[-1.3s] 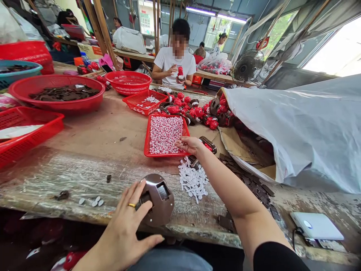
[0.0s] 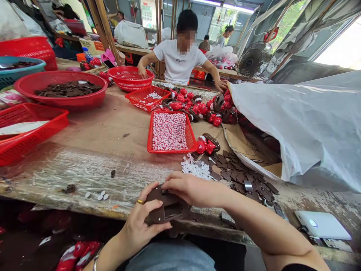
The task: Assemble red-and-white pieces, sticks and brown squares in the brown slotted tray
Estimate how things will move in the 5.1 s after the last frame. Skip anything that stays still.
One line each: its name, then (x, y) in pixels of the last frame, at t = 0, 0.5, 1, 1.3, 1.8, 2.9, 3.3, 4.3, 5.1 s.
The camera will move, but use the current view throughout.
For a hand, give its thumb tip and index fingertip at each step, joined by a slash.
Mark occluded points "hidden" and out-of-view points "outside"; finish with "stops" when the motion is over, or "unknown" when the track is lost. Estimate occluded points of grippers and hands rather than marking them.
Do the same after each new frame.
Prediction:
red figure with brown slotted base: (166, 205) (170, 206) (170, 210) (173, 210) (174, 207) (177, 204) (176, 203) (179, 206) (180, 208)
bunch of red-and-white pieces: (181, 164) (170, 193) (169, 196) (173, 196) (173, 193) (177, 191) (177, 192) (180, 194) (180, 194)
bunch of red-and-white pieces: hidden hidden hidden (185, 140) (185, 143) hidden hidden (185, 215) (184, 217)
left hand: (164, 217)/(160, 206) (164, 218)/(161, 201) (161, 222)/(168, 198) (164, 221)/(171, 199) (167, 216)/(171, 196) (168, 214)/(164, 185) (170, 216)/(165, 187) (176, 216)/(176, 202) (174, 218)/(173, 203)
right hand: (169, 192)/(161, 195) (181, 175)/(174, 175) (172, 141)/(173, 141) (183, 137)/(182, 134) (181, 136)/(182, 135) (175, 155)/(174, 160) (170, 228)/(165, 217) (193, 218)/(193, 221) (219, 179)/(215, 176)

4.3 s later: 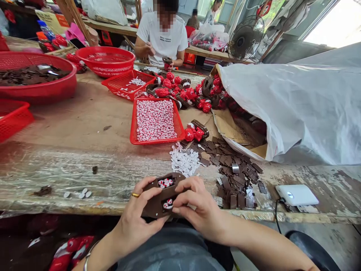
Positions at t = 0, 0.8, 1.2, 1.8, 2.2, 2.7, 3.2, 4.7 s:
red figure with brown slotted base: (162, 196) (165, 197) (167, 198) (165, 204) (166, 204) (161, 201) (162, 199) (165, 197)
bunch of red-and-white pieces: (168, 203) (170, 205) (171, 207) (171, 212) (170, 212) (165, 211) (167, 208) (168, 206)
brown square cover: hidden hidden (193, 180) (168, 189) (168, 191) (162, 189) (164, 186) (166, 184)
left hand: (161, 205)/(160, 192) (160, 207)/(157, 193) (162, 210)/(157, 193) (164, 213)/(159, 200) (162, 213)/(162, 196) (155, 212)/(156, 194) (157, 210)/(157, 191) (159, 210)/(156, 200)
right hand: (176, 206)/(176, 208) (208, 164)/(204, 162) (190, 183)/(185, 178) (173, 192)/(168, 188) (171, 194)/(164, 182) (206, 161)/(206, 160) (209, 167)/(207, 168) (189, 204)/(180, 195)

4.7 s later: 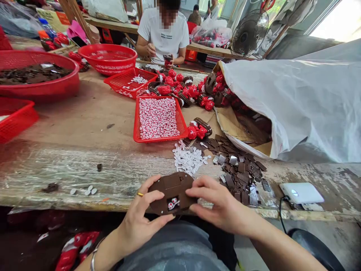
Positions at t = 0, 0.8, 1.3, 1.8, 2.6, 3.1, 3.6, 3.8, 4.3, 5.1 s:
red figure with brown slotted base: (199, 130) (199, 130) (200, 130) (175, 189) (174, 202) (175, 199) (174, 198) stops
brown square cover: (187, 199) (178, 205) hidden hidden hidden hidden hidden hidden hidden hidden
bunch of red-and-white pieces: hidden hidden hidden hidden hidden (179, 126) (176, 126) (175, 126) (174, 143) (172, 185)
left hand: (165, 207)/(162, 197) (156, 210)/(165, 203) unknown
right hand: (194, 202)/(186, 193) (180, 200)/(177, 174) (205, 126)/(206, 128) (191, 202)/(182, 199) (161, 129)/(162, 127) (174, 116)/(177, 117) (181, 115)/(174, 118) (178, 115)/(174, 118) (170, 151)/(169, 151) (183, 184)/(187, 178)

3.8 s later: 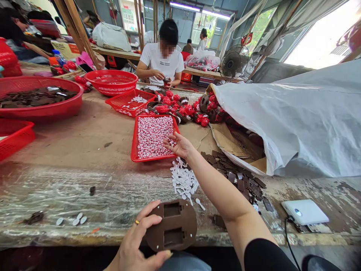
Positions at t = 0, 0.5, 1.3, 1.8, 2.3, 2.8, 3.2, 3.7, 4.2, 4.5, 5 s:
bunch of red-and-white pieces: (172, 143) (171, 161) (169, 209) (169, 209) (170, 209) (167, 207) (167, 209) (168, 209) (168, 209) (168, 207) (169, 211)
bunch of red-and-white pieces: hidden hidden hidden hidden hidden (178, 147) (185, 143) hidden hidden hidden hidden
left hand: (162, 243)/(158, 220) (162, 237)/(153, 212) (159, 237)/(153, 216) (165, 238)/(154, 214) (163, 239)/(154, 218) (159, 239)/(150, 215) (159, 239)/(152, 217) (159, 240)/(152, 219) (159, 243)/(153, 218) (161, 238)/(154, 216) (159, 243)/(154, 221)
right hand: (175, 133)/(170, 136) (167, 171)/(166, 172) (180, 207)/(185, 200) (150, 219)/(161, 206) (164, 151)/(164, 147) (175, 140)/(173, 142) (183, 130)/(180, 136) (190, 137)/(192, 138) (180, 145)/(182, 147) (187, 142)/(189, 153) (153, 254)/(159, 245)

